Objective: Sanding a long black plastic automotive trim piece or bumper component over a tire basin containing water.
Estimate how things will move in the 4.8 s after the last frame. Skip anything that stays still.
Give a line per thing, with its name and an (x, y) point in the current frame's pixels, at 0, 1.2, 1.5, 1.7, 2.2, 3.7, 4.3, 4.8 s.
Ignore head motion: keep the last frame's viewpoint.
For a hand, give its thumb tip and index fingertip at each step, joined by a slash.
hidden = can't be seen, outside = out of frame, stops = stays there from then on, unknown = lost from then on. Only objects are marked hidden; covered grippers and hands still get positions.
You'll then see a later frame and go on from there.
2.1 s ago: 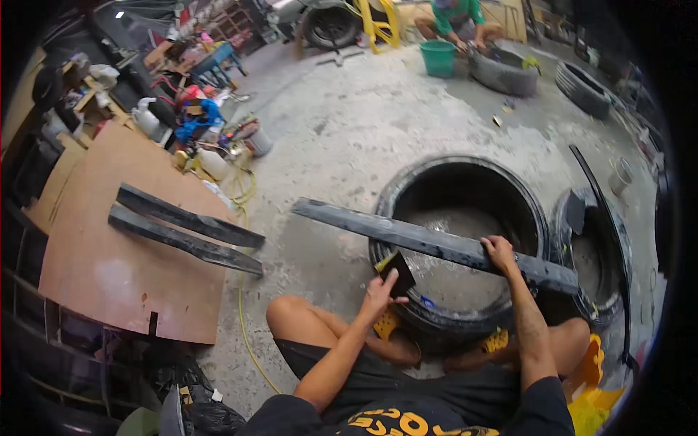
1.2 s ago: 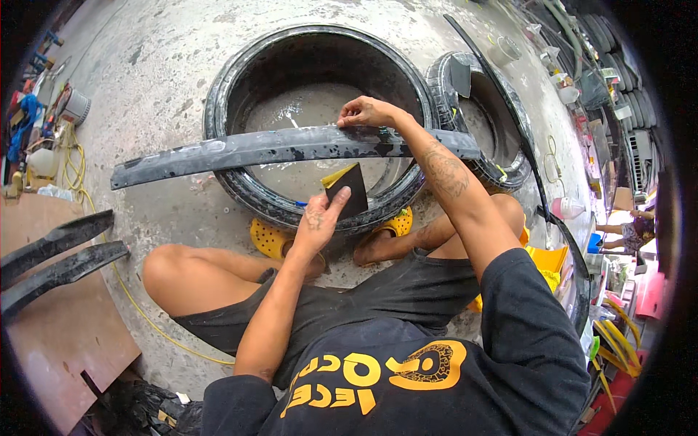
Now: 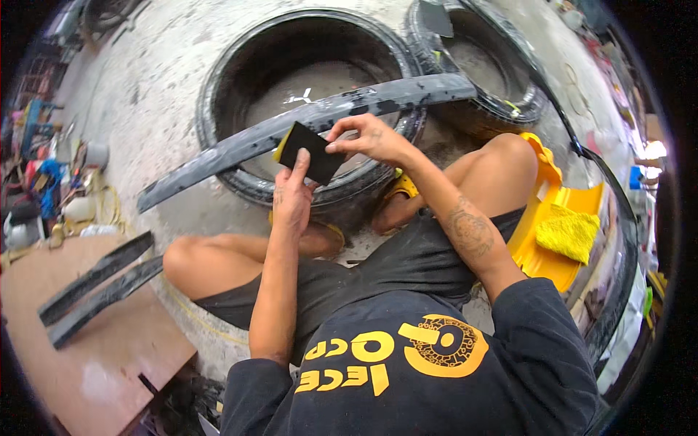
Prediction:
black sandpaper on yellow sanding pad: (309, 153) (332, 193) (316, 186) (271, 181) (169, 133) (179, 127) (196, 138) (202, 115)
small pale soap piece: (515, 112) (522, 111) (518, 106) (509, 109) (475, 35) hidden hidden hidden
left hand: (300, 151)/(307, 146) (330, 192)/(345, 190) (314, 185)/(322, 198) (266, 180)/(282, 191) (164, 129)/(180, 129) (170, 122)/(185, 122) (183, 131)/(194, 130) (193, 108)/(207, 110)
right hand: (328, 149)/(328, 144) (522, 113)/(527, 111) (517, 109)/(523, 110) (506, 110)/(514, 114) (484, 41)/(483, 38) (306, 129)/(303, 120) (535, 182)/(527, 187) (547, 146)/(543, 152)

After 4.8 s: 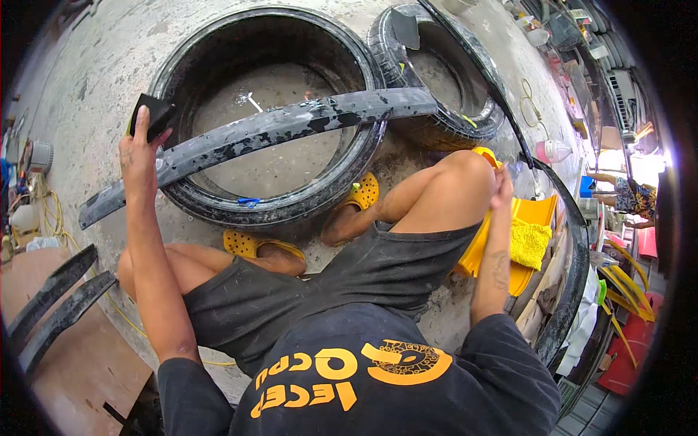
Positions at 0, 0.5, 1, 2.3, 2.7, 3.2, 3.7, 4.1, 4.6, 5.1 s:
long black plastic trim piece: (256, 132) (256, 132) (228, 145) (252, 132) stops
black sandpaper on yellow sanding pad: (152, 116) (151, 106) (137, 117) (133, 121) (122, 134) (125, 126) (118, 137) (111, 138) (104, 142) (104, 145)
small pale soap piece: hidden hidden hidden (289, 115) (327, 105) (195, 144) (203, 140) (182, 152) (183, 137) (215, 155)
left hand: (143, 107)/(158, 110) (142, 98)/(160, 102) (135, 111)/(150, 119) (122, 114)/(141, 117) (111, 126)/(129, 127) (115, 121)/(133, 122) (107, 129)/(126, 128) (98, 136)/(117, 133) (91, 143)/(109, 138) (92, 143)/(110, 140)
right hand: (504, 163)/(500, 168) (296, 121)/(293, 111) (308, 128)/(300, 110) (297, 117)/(298, 115) (322, 107)/(325, 105) (199, 146)/(201, 143) (212, 139)/(210, 135) (186, 153)/(184, 152) (186, 143)/(185, 143) (220, 157)/(217, 153)

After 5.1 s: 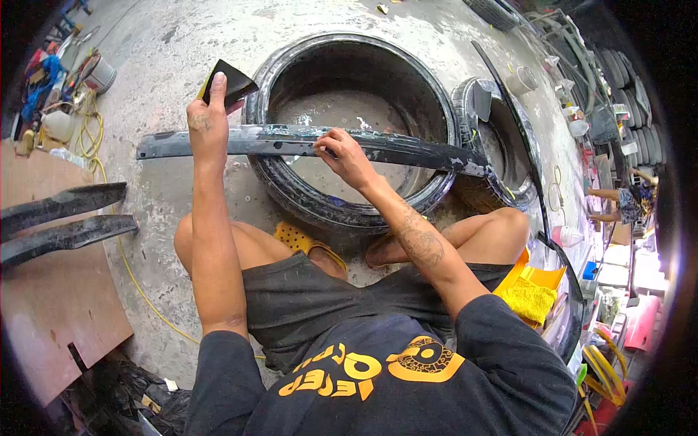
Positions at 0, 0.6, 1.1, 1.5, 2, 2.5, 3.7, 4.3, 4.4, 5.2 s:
long black plastic trim piece: (314, 143) (314, 143) (314, 143) (314, 143) (314, 143) (331, 142) (331, 151) (327, 152) (331, 153) (342, 154)
black sandpaper on yellow sanding pad: (228, 85) (223, 92) (221, 100) (286, 143) (309, 133) (312, 148) (354, 149) (259, 139) (274, 142) (345, 145)
small pale soap piece: (322, 148) (417, 162) (473, 181) (499, 192) (504, 197) stops
left hand: (223, 75)/(233, 85) (214, 78)/(225, 85) (216, 87)/(223, 95) (296, 155)/(302, 138) (310, 142)/(313, 123) (301, 151)/(324, 129) (349, 155)/(350, 139) (288, 150)/(287, 138) (298, 150)/(295, 141) (364, 150)/(360, 137)
right hand: (321, 152)/(320, 148) (415, 162)/(418, 155) (503, 171)/(506, 162) (498, 193)/(500, 187) (499, 192)/(509, 179) (423, 135)/(422, 132) (410, 132)/(411, 145) stops

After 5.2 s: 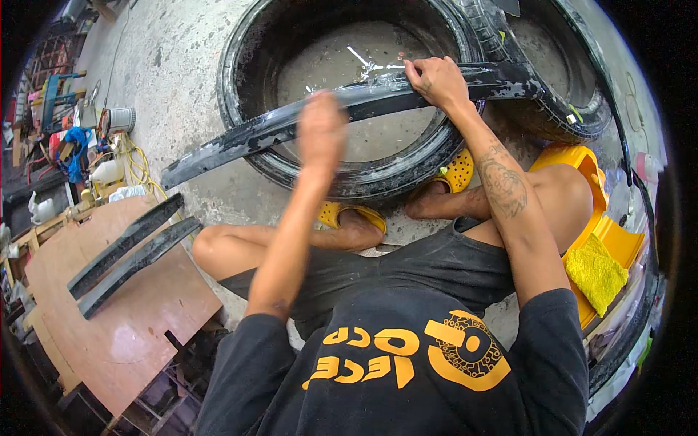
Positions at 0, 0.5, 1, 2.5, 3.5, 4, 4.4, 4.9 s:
long black plastic trim piece: (351, 104) (346, 103) (351, 105) (348, 105) (285, 129) (285, 129) (285, 129) (360, 96)
black sandpaper on yellow sanding pad: (325, 107) (355, 97) (357, 99) (383, 98) (336, 91) (368, 112) (345, 96) (338, 99)
left hand: (349, 104)/(341, 90) (370, 105)/(353, 81) (371, 98)/(359, 77) (400, 108)/(380, 85) (295, 89)/(321, 72) (357, 107)/(348, 94) (356, 106)/(359, 94) (321, 109)/(335, 75)
right hand: (406, 62)/(415, 71) (406, 63)/(417, 72) (404, 64)/(415, 72) (404, 65)/(415, 73) (392, 57)/(390, 55) (357, 93)/(348, 73) (360, 94)/(344, 73) (410, 64)/(421, 68)

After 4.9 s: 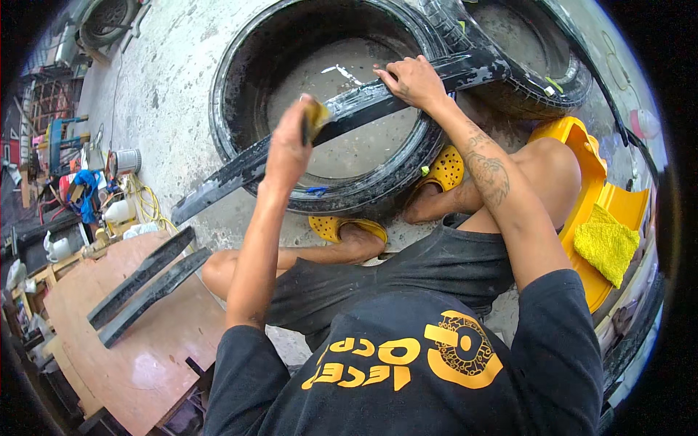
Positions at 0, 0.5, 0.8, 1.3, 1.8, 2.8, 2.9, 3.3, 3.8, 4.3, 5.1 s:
long black plastic trim piece: (338, 113) (325, 123) (326, 129) (324, 131) (323, 134) (295, 149) (296, 147) (281, 155) (282, 156) (281, 158) (313, 150)
black sandpaper on yellow sanding pad: (314, 120) (357, 121) (360, 121) (360, 126) (361, 127) (284, 153) (286, 151) (286, 154) (287, 150) (285, 153) (278, 154)
left hand: (301, 131)/(307, 97) (374, 132)/(356, 103) (379, 126)/(353, 100) (380, 129)/(353, 104) (379, 125)/(353, 105) (297, 151)/(283, 137) (297, 150)/(283, 137) (299, 149)/(286, 136) (302, 147)/(290, 132) (298, 149)/(286, 136) (290, 151)/(282, 137)
right hand: (378, 73)/(391, 75) (383, 76)/(395, 80) (383, 76)/(396, 79) (384, 74)/(396, 78) (383, 73)/(395, 76) (320, 117)/(323, 113) (320, 116)/(323, 113) (324, 117)/(329, 112) (333, 102)/(339, 98) (336, 100)/(342, 95) (439, 35)/(440, 28)

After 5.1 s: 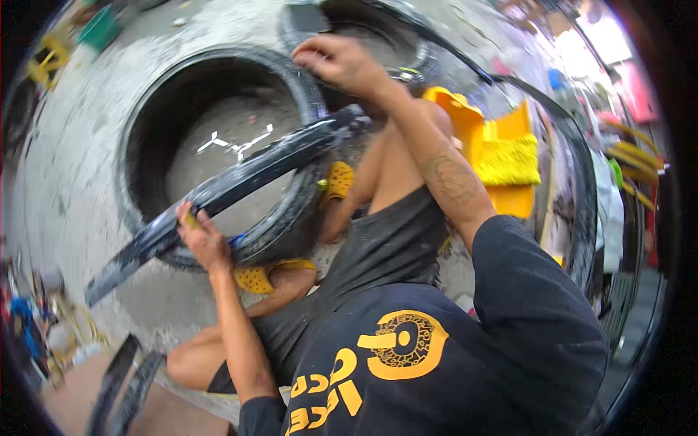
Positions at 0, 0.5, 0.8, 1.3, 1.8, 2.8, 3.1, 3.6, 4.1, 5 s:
long black plastic trim piece: (224, 187) (233, 183) (233, 183) (233, 183) (212, 196) (215, 190) (202, 186) (195, 187) stops
black sandpaper on yellow sanding pad: (190, 218) (195, 195) (290, 135) (241, 131) (272, 177) (144, 243) (205, 190) (178, 207) (180, 200) (136, 228)
left hand: (200, 212)/(189, 201) (164, 210)/(179, 188) (287, 130)/(290, 121) (247, 131)/(244, 137) (255, 186)/(263, 161) (156, 245)/(151, 231) (203, 204)/(202, 181) (173, 219)/(174, 198) (183, 209)/(183, 190) (144, 238)/(141, 216)
right hand: (304, 61)/(303, 57) (431, 121)/(418, 126) (418, 96)/(403, 104) (311, 88)/(317, 89) (288, 174)/(266, 141) (283, 176)/(262, 141) (270, 178)/(253, 142) (277, 177)/(257, 141) stops

